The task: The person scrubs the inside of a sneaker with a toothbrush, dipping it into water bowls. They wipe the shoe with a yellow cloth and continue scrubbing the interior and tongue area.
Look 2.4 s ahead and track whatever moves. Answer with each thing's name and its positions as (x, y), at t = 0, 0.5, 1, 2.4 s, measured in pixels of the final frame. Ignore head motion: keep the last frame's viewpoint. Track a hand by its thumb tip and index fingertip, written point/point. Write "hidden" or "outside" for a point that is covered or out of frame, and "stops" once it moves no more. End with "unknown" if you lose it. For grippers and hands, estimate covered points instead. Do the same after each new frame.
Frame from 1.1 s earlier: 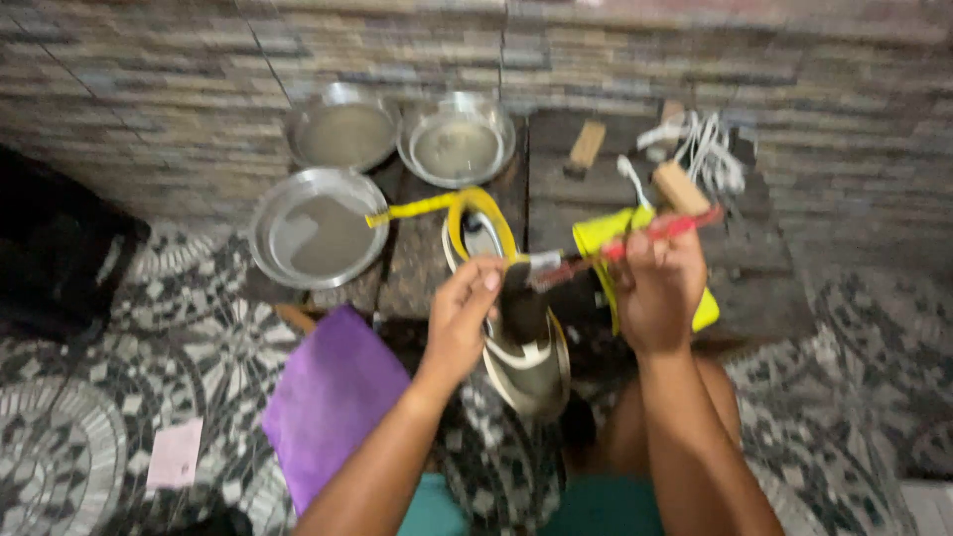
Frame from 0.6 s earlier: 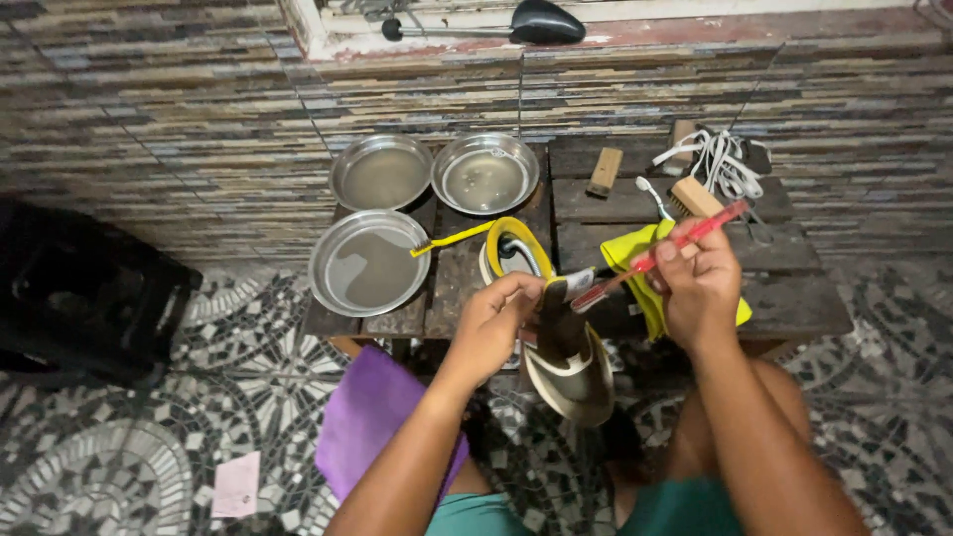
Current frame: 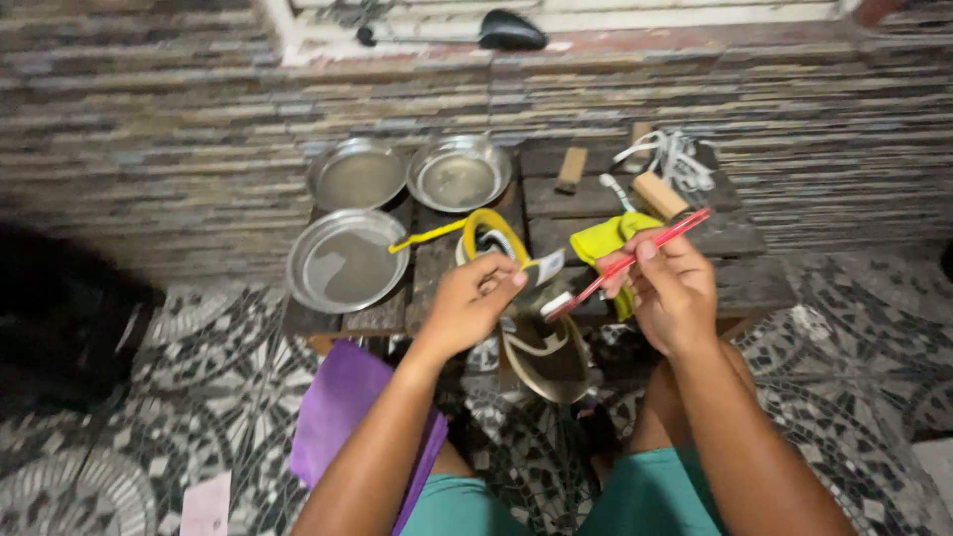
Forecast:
red toothbrush: (627, 262) (674, 265) (609, 247) (487, 164)
olive sneaker with yellow collar: (527, 313) (532, 308) (530, 309) (514, 294)
left hand: (518, 280)/(519, 273) (511, 269)/(516, 271) (530, 255)/(529, 255) (428, 178)/(435, 166)
right hand: (645, 245)/(635, 248) (692, 270)/(672, 263) (634, 279)/(620, 268) (502, 166)/(498, 162)

